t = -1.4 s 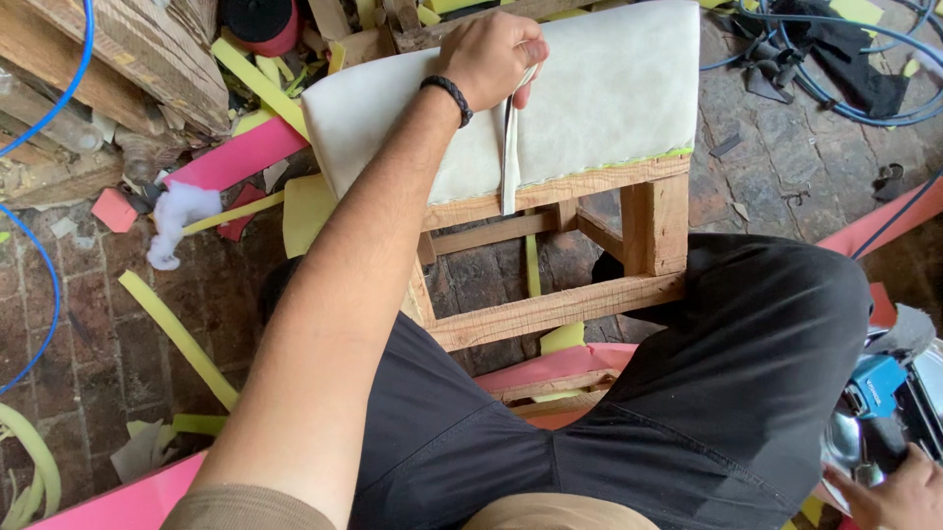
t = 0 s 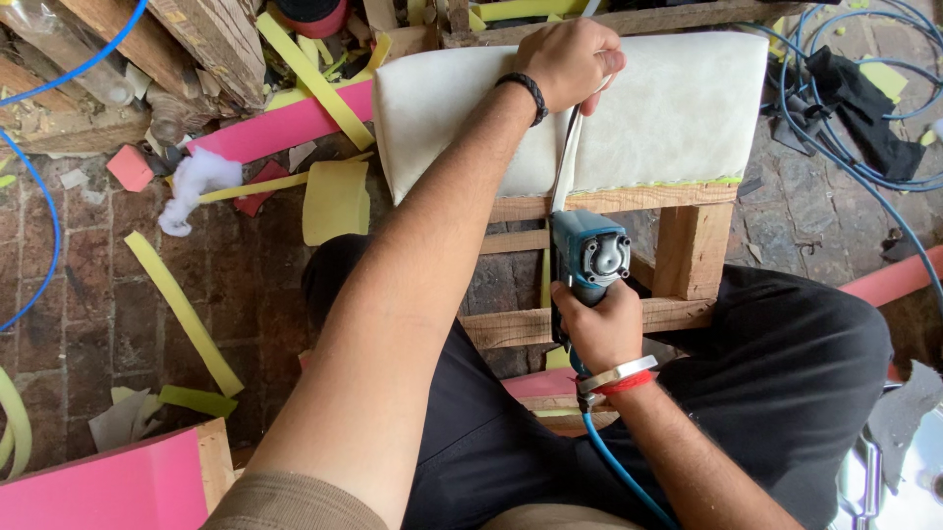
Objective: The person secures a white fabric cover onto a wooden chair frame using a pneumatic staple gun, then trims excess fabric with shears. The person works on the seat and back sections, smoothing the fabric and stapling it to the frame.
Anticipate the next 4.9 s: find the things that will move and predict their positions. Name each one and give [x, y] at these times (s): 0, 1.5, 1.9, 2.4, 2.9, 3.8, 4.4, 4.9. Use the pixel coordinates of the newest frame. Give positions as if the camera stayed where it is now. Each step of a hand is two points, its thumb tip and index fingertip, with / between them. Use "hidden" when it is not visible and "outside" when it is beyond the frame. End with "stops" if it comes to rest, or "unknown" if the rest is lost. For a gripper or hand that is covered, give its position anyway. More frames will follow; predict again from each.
blue pneumatic staple gun: [589, 272] [553, 288] [546, 285] [539, 286] [541, 284] [597, 262] [644, 268] [623, 277]
narrow white fabric strip: [566, 159] [533, 207] [540, 220] [540, 215] [539, 214] [517, 183] [531, 202] [547, 218]
left hand: [622, 51]/[607, 84] [493, 162]/[507, 188] [515, 181]/[521, 215] [501, 166]/[507, 200] [498, 167]/[504, 203] [474, 135]/[495, 155] [483, 145]/[499, 169] [568, 250]/[566, 254]
right hand: [556, 285]/[564, 296] [583, 285]/[554, 265] [578, 283]/[546, 263] [575, 285]/[548, 264] [572, 282]/[547, 261] [565, 272]/[569, 280] [619, 266]/[623, 279] [599, 285]/[607, 283]

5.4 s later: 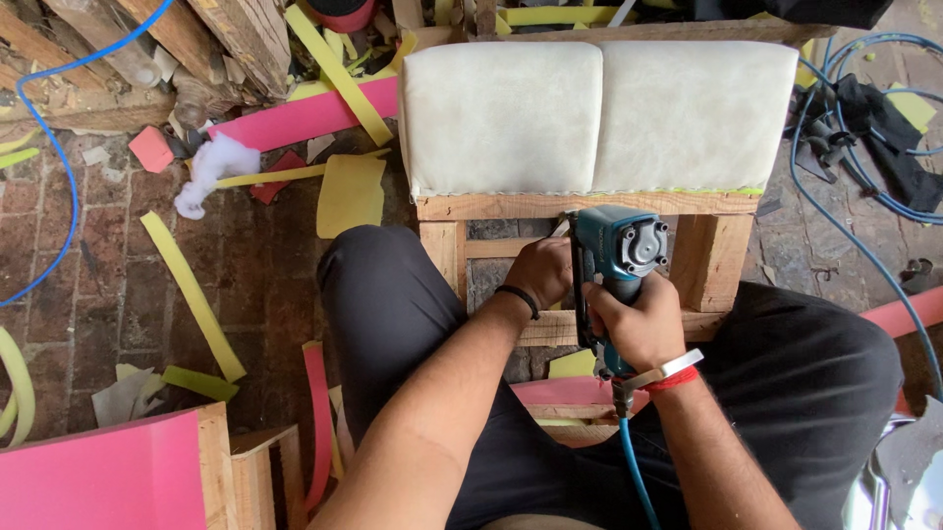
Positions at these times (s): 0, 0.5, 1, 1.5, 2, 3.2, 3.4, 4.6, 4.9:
blue pneumatic staple gun: [613, 272] [625, 274] [575, 297] [566, 298] [570, 289] [565, 289] [566, 285] [935, 508] [918, 499]
left hand: [586, 263]/[574, 266] [586, 264]/[575, 264] [576, 242]/[575, 241] [583, 236]/[579, 243] [588, 251]/[581, 246] [580, 252]/[576, 253] [576, 250]/[570, 252] [605, 299]/[581, 295] [610, 299]/[586, 303]
right hand: [588, 286]/[595, 296] [599, 290]/[597, 298] [606, 301]/[571, 277] [597, 297]/[580, 300] [600, 294]/[590, 301] [594, 290]/[588, 302] [588, 288]/[586, 300] [885, 515]/outside [908, 468]/[938, 466]

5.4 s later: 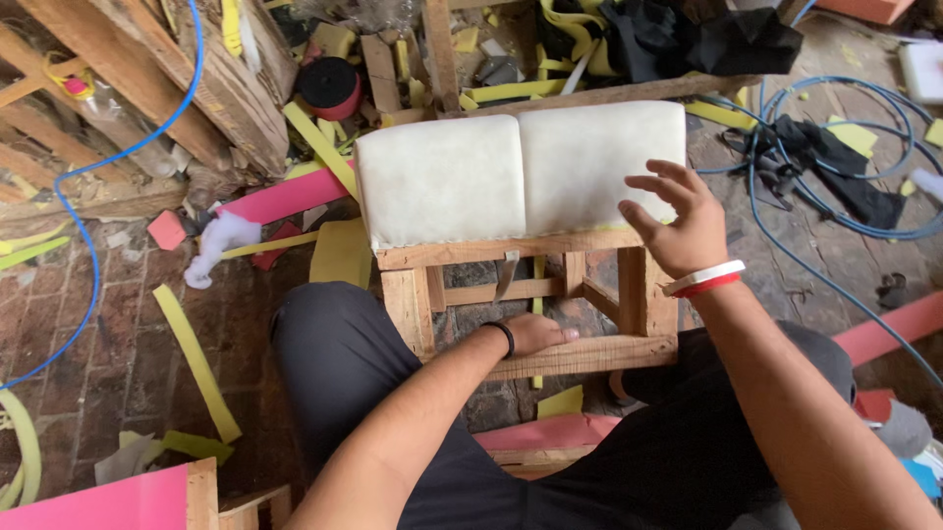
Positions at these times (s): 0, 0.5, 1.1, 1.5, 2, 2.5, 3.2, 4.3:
wooden stool with white cushion: [523, 221] [530, 257] [537, 273] [534, 279] [517, 224] [523, 223] [543, 240] [525, 274]
left hand: [580, 331]/[560, 344] [582, 350]/[580, 347] [382, 191]/[408, 205] [391, 199]/[413, 215] [429, 208]/[395, 182] [462, 221]/[411, 195] [447, 291]/[424, 319] [444, 227]/[390, 223]
right hand: [624, 207]/[632, 182] [648, 170]/[658, 148] [669, 178]/[644, 197] [671, 194]/[644, 208] [640, 209]/[649, 221] [585, 249]/[659, 214] [633, 226]/[643, 252] [583, 266]/[615, 205]

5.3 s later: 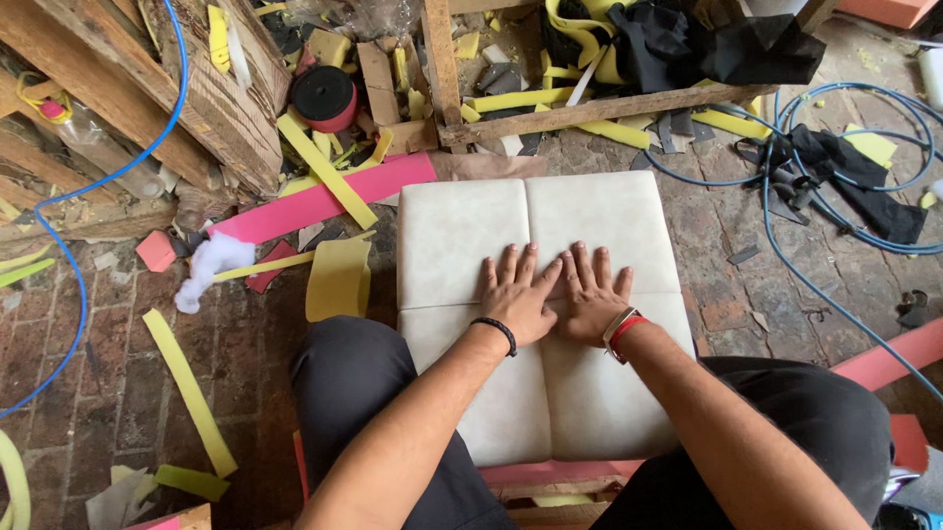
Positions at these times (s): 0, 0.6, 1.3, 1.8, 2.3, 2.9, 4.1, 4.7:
left hand: [551, 312]/[560, 261] outside unknown
right hand: [555, 324]/[568, 255] [559, 325]/[565, 249] [557, 324]/[563, 249] [557, 325]/[564, 250] [663, 115]/[666, 92] outside outside outside

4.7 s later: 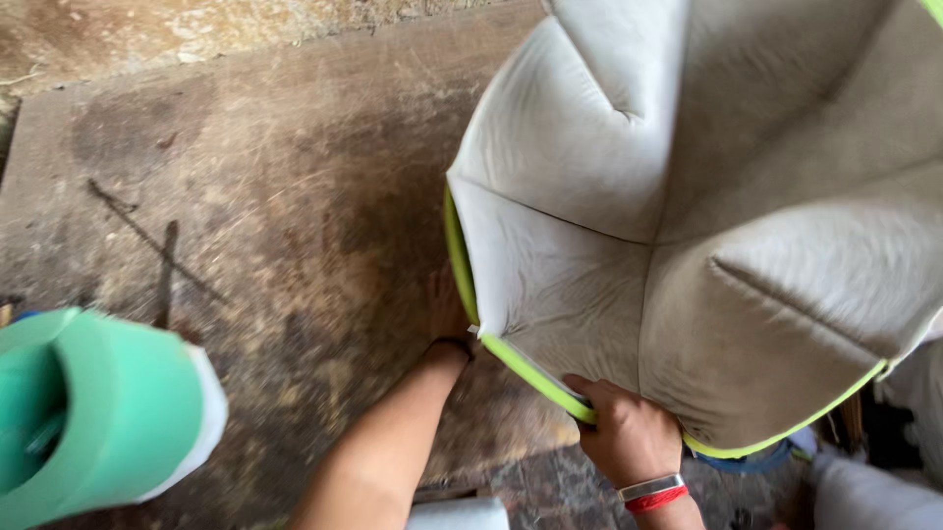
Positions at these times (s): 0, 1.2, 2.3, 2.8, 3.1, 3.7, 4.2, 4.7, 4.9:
padded white cover with green edging: [707, 236] outside outside outside outside outside outside outside outside
large metal shears: [167, 277] [83, 438] outside outside outside outside outside outside outside
left hand: [490, 301]/[479, 277] [71, 504]/[24, 479] outside outside outside outside outside outside outside
right hand: [581, 407]/[564, 370] outside outside outside outside outside outside outside outside

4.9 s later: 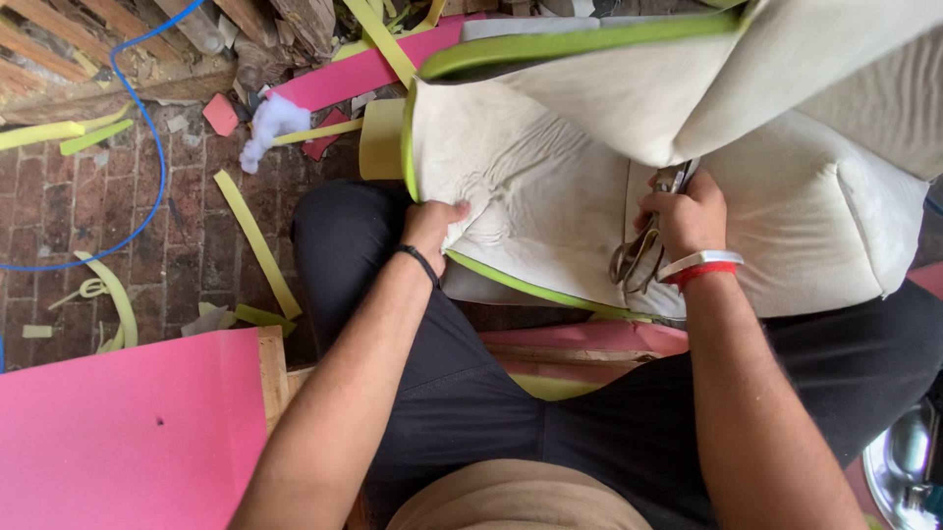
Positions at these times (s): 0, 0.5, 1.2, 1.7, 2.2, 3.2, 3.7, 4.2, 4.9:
padded white cover with green edging: [663, 169] [603, 131] [623, 129] [625, 128] [622, 130] [639, 119] [624, 131] stops
large metal shears: [659, 213] [611, 192] [584, 234] [575, 248] [575, 258] [597, 336] [593, 361] [593, 358] [599, 355]
left hand: [469, 207]/[467, 206] [428, 179]/[454, 166] [498, 209]/[501, 195] [504, 232]/[474, 185] [502, 225]/[517, 223] [578, 208]/[571, 186] [557, 210]/[556, 206] stops
right hand: [652, 197]/[660, 183] [595, 161]/[604, 139] [597, 258]/[588, 266] [583, 275]/[566, 286] [563, 289]/[567, 315] [606, 381]/[603, 422] [608, 408]/[611, 452] [616, 406]/[613, 452] [626, 404]/[620, 451]

